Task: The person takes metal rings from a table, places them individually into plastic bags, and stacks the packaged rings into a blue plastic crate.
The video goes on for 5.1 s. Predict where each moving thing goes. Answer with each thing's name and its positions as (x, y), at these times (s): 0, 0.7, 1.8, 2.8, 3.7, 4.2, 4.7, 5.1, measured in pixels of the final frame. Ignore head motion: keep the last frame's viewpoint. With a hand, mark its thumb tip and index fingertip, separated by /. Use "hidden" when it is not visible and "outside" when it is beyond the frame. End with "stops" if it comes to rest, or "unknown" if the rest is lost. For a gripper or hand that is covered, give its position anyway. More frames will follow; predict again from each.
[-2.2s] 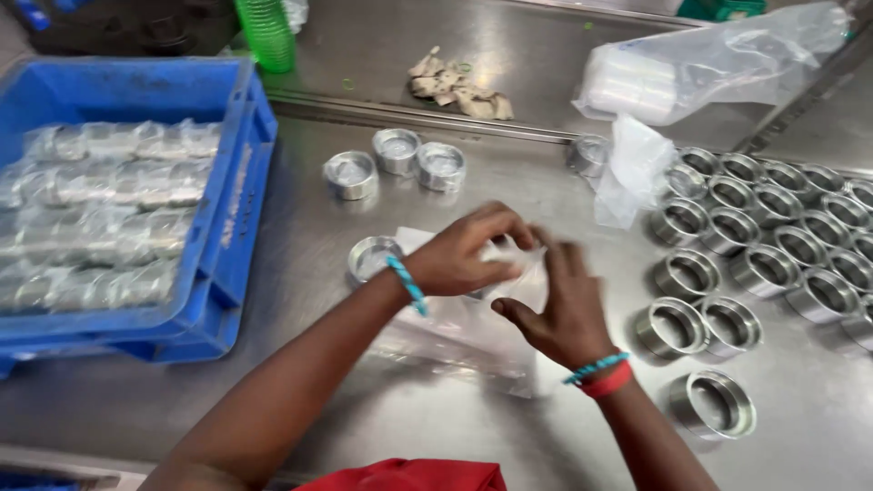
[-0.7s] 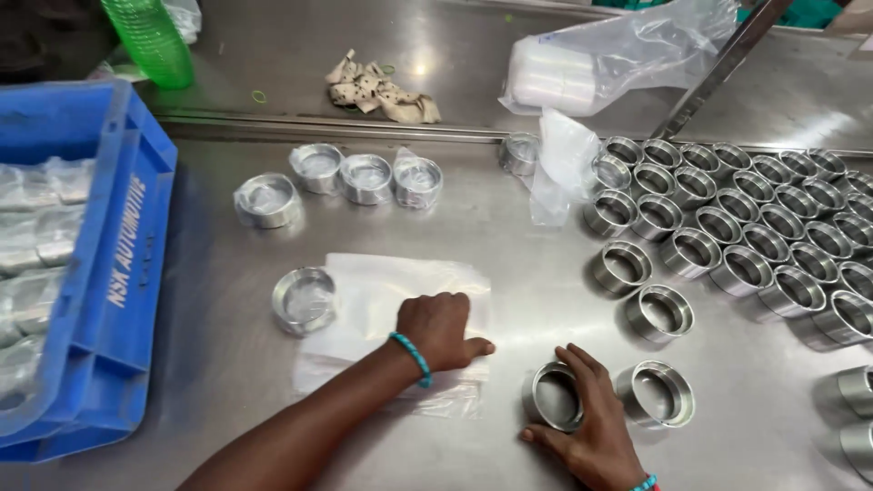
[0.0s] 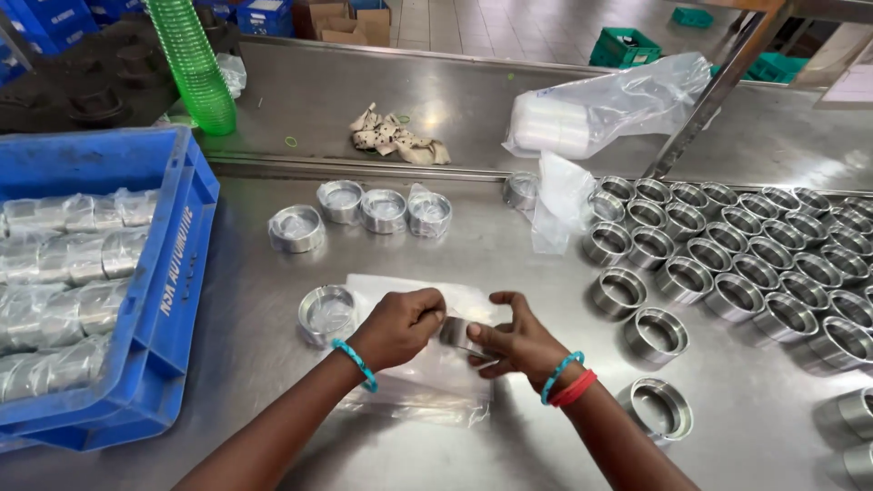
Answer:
metal ring: (467, 336) (416, 318) (456, 330) (331, 237) stops
metal ring: (656, 336) (656, 336) (656, 336) (600, 350) (466, 339) (427, 323) (447, 309) (386, 267)
left hand: (443, 313)/(441, 317) (409, 301)/(408, 298) (457, 338)/(455, 310) (402, 277)/(406, 256) (449, 326)/(445, 326) (444, 308)/(440, 287) (448, 334)/(444, 302) (393, 279)/(387, 257)
right hand: (475, 323)/(493, 297) (410, 351)/(435, 312) (479, 333)/(466, 325) (585, 379)/(602, 334) (471, 326)/(482, 308) (446, 336)/(451, 280) (463, 351)/(449, 329) (442, 252)/(442, 217)

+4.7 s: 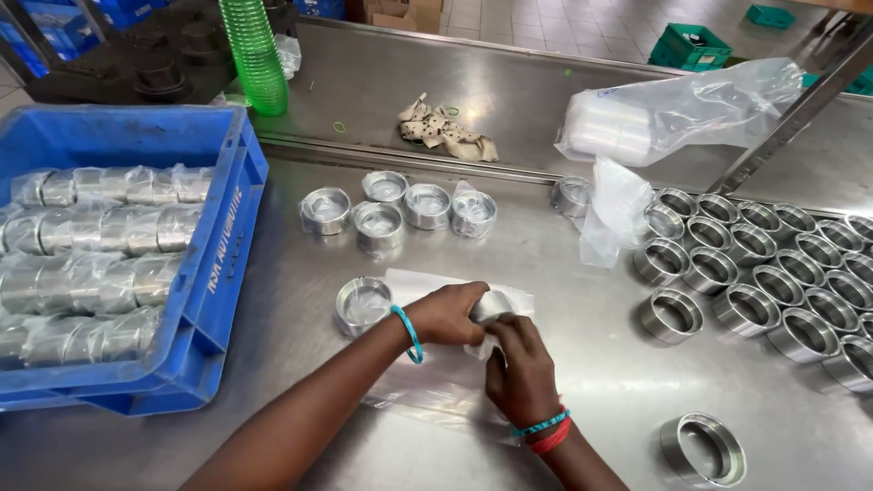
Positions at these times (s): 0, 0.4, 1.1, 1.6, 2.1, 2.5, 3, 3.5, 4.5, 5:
metal ring in plastic bag: (472, 213) (472, 213) (484, 233) (431, 156) (201, 79) (203, 124) (216, 141) (224, 144) (241, 149) (241, 149)
metal ring: (378, 225) (378, 225) (378, 225) (378, 225) (378, 225) (378, 225) (378, 225) (378, 225) (197, 90) (189, 119)
metal ring: (491, 310) (433, 260) (467, 233) (427, 165) (184, 96) (199, 139) (213, 148) hidden hidden hidden
metal ring in plastic bag: (325, 210) (325, 210) (325, 210) (325, 210) (325, 210) (325, 210) (325, 210) (325, 210) (190, 121) (185, 131)
left hand: (486, 333)/(484, 300) (436, 272)/(431, 248) (477, 230)/(473, 234) (437, 190)/(440, 164) (204, 126)/(179, 49) (219, 175)/(207, 105) (215, 155)/(208, 118) (283, 153)/(275, 97) (161, 91)/(186, 98) (178, 141)/(175, 109)
right hand: (502, 354)/(491, 330) (488, 249)/(491, 213) (472, 261)/(493, 208) (397, 193)/(420, 138) (193, 87)/(229, 58) (241, 145)/(212, 100) (251, 145)/(248, 135) (338, 131)/(338, 98) (169, 107)/(183, 67) (167, 137)/(158, 114)

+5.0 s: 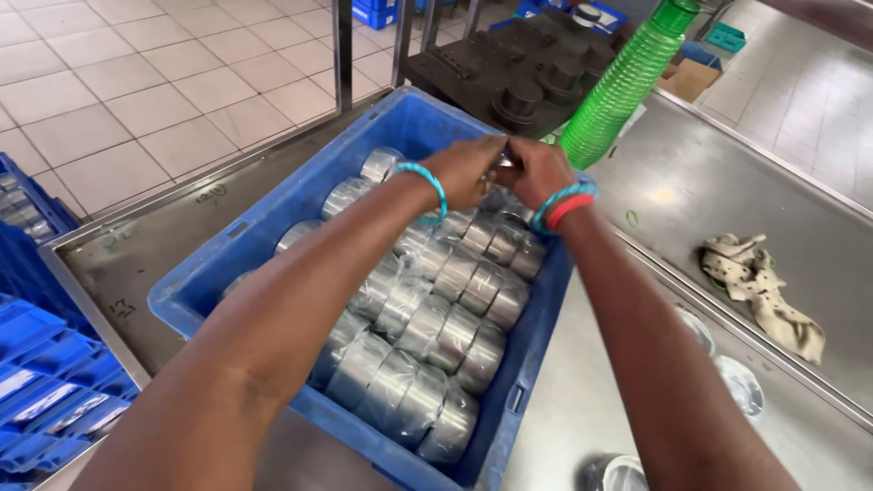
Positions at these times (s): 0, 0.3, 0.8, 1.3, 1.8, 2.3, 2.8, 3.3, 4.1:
metal ring: (507, 160) (510, 163) (490, 185) (523, 255) (513, 255) stops
metal ring in plastic bag: (496, 169) (497, 178) (480, 198) (507, 270) (494, 269) stops
metal ring in plastic bag: (693, 331) (693, 331) (693, 331) (693, 331) (675, 316) (500, 191) (461, 210) (452, 214) (380, 305)
metal ring in plastic bag: (738, 387) (738, 387) (738, 387) (738, 387) (693, 388) (536, 185) (470, 201) (462, 194) (397, 298)
left hand: (490, 179)/(502, 145) (484, 191)/(505, 137) (487, 221)/(486, 198) (517, 286)/(538, 249) (654, 355)/(684, 335) (503, 174)/(510, 160) (427, 239)/(462, 177) (436, 221)/(450, 169) (3, 430)/outside
right hand: (490, 177)/(496, 152) (510, 210)/(506, 166) (491, 229)/(489, 201) (548, 324)/(552, 266) (675, 413)/(706, 361) (513, 218)/(545, 157) (467, 224)/(466, 186) (472, 212)/(460, 193) outside/(331, 461)

